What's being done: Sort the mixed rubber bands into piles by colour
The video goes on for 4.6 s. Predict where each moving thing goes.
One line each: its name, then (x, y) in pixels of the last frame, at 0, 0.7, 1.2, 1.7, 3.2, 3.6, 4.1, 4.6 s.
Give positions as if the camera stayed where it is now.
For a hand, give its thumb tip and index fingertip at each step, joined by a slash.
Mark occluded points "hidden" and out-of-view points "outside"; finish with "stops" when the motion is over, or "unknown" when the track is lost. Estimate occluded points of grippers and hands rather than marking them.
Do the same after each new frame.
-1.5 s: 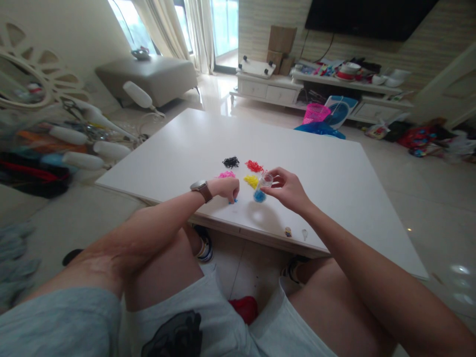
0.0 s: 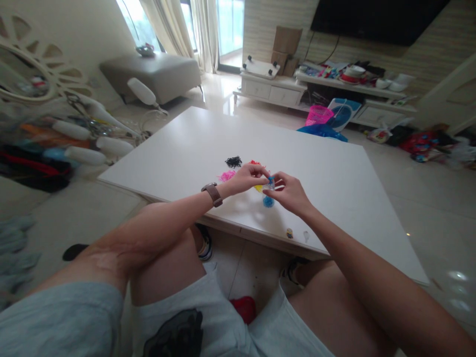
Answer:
clear glass bottle: (269, 195) (267, 194) (267, 193) (266, 196) (294, 195) (279, 199) (275, 197) (270, 194)
bunch of pink rubber bands: (228, 176) (228, 176) (228, 176) (228, 176) (229, 173) (232, 171) (249, 176) (253, 186)
right hand: (264, 191)/(268, 185) (262, 190)/(267, 183) (266, 193)/(271, 186) (264, 195)/(269, 188) (296, 193)/(296, 185) (277, 195)/(278, 184) (266, 195)/(265, 185) (263, 196)/(262, 188)

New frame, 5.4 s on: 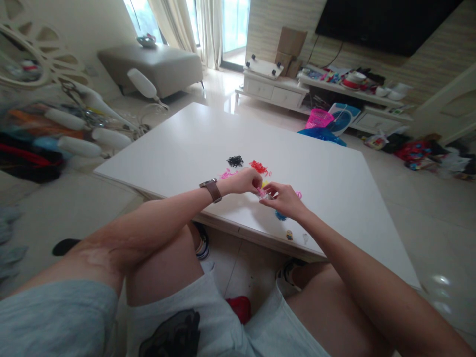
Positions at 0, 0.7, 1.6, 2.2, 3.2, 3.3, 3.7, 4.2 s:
clear glass bottle: (274, 205) (275, 204) (261, 190) (265, 191) (267, 196) (268, 196) (275, 199) (272, 195)
bunch of pink rubber bands: (262, 193) (265, 193) (261, 192) (263, 196) (266, 201) (266, 201) (277, 207) hidden
bunch of pink rubber bands: hidden hidden (233, 178) (233, 178) (233, 176) (236, 174) (248, 174) (257, 187)
left hand: (262, 195)/(258, 193) (264, 192)/(261, 190) (256, 160)/(256, 162) (230, 174)/(234, 172) (231, 177)/(233, 177) (233, 175)/(234, 176) (249, 181)/(247, 180) (258, 190)/(257, 190)
right hand: (261, 201)/(262, 194) (262, 199)/(264, 192) (265, 192)/(271, 178) (267, 190)/(273, 178) (267, 194)/(271, 184) (268, 194)/(271, 184) (269, 194)/(269, 184) (266, 197)/(265, 188)

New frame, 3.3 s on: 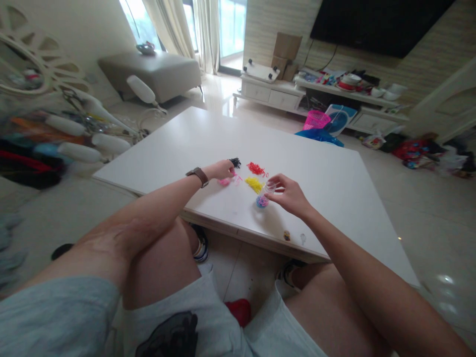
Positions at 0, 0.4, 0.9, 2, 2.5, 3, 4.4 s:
clear glass bottle: (265, 196) (272, 200) (269, 195) (272, 199) (273, 202) (263, 197) (272, 189)
bunch of pink rubber bands: (263, 201) (274, 208) hidden hidden hidden hidden hidden
bunch of pink rubber bands: (233, 176) (244, 175) (254, 188) (262, 190) (265, 194) (261, 199) hidden
left hand: (231, 176)/(232, 177) (246, 182)/(244, 181) (256, 191)/(255, 191) (260, 190)/(263, 191) (265, 190)/(261, 184) (257, 170)/(259, 170) (249, 180)/(248, 180)

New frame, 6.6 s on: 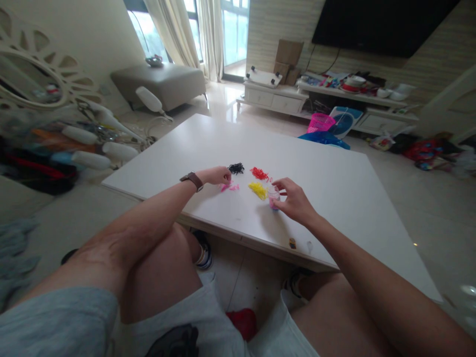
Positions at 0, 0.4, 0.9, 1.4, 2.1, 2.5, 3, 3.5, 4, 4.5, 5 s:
pinch of pink rubber bands: (228, 184) (240, 184) (260, 197) (267, 190) (272, 196) hidden hidden hidden hidden hidden hidden
pinch of pink rubber bands: (234, 187) (234, 187) (234, 187) (234, 187) (234, 187) (234, 187) (234, 187) (234, 187) (244, 187) (264, 198) (270, 198)
left hand: (228, 184)/(228, 185) (240, 185)/(239, 185) (259, 198)/(260, 199) (267, 195)/(266, 188) (245, 184)/(247, 182) (246, 199)/(249, 200) (232, 184)/(233, 184) (231, 190)/(232, 191) (242, 189)/(241, 189) (263, 198)/(261, 199) (269, 200)/(270, 192)

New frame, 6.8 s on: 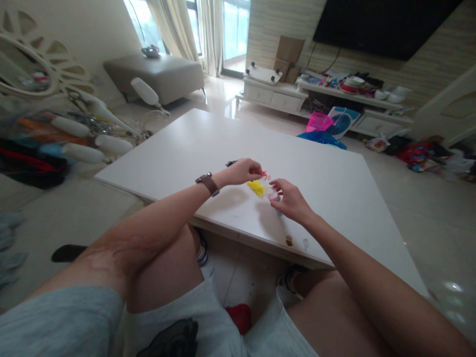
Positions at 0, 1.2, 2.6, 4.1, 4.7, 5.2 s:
pinch of pink rubber bands: hidden (227, 182) (268, 194) hidden hidden hidden
left hand: (260, 178)/(260, 179) (227, 183)/(226, 185) (266, 196)/(266, 191) (250, 183)/(250, 184) (263, 181)/(267, 182) (249, 187)/(253, 179)

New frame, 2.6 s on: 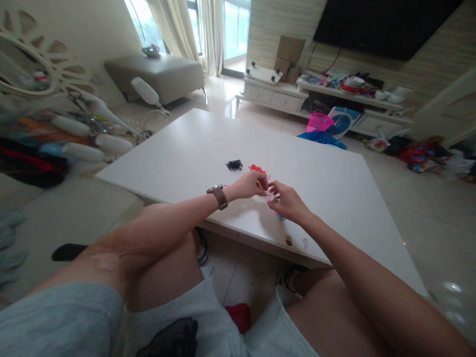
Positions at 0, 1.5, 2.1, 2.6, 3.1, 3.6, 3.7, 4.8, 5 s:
bunch of yellow rubber bands: (254, 185) (254, 185) (254, 185) (254, 185) (253, 184) (247, 180) (247, 178) (267, 187) (270, 188)
left hand: (267, 195)/(266, 191) (251, 183)/(251, 184) (264, 181)/(267, 182) (249, 187)/(254, 179) (248, 184)/(250, 183) (244, 179)/(244, 180) (244, 178)/(244, 178) (267, 191)/(268, 186) (267, 189)/(267, 188)
right hand: (269, 201)/(265, 191) (272, 198)/(269, 183) (273, 196)/(270, 183) (275, 198)/(273, 188) (275, 199)/(273, 190) (273, 198)/(270, 187) stops

